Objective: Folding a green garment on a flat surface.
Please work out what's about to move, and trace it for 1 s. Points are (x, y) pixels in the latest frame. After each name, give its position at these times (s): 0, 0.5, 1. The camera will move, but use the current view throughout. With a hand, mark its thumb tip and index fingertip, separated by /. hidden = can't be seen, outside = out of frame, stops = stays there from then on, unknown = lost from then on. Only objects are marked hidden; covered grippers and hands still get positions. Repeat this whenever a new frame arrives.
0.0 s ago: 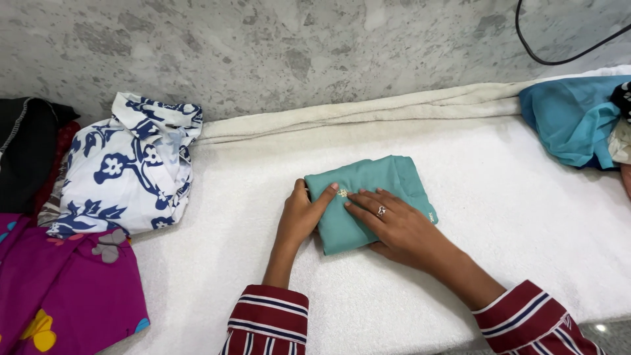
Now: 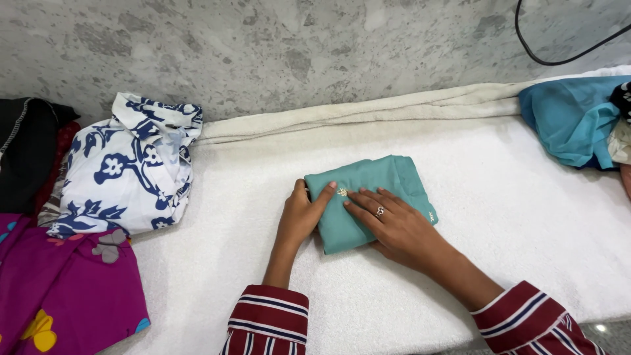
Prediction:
folded green garment: (370, 200) (395, 175) (606, 152)
left hand: (336, 184)/(320, 190) (328, 178)/(334, 193) (331, 180)/(338, 197)
right hand: (370, 242)/(347, 204) (418, 193)/(407, 153) (621, 189)/(629, 161)

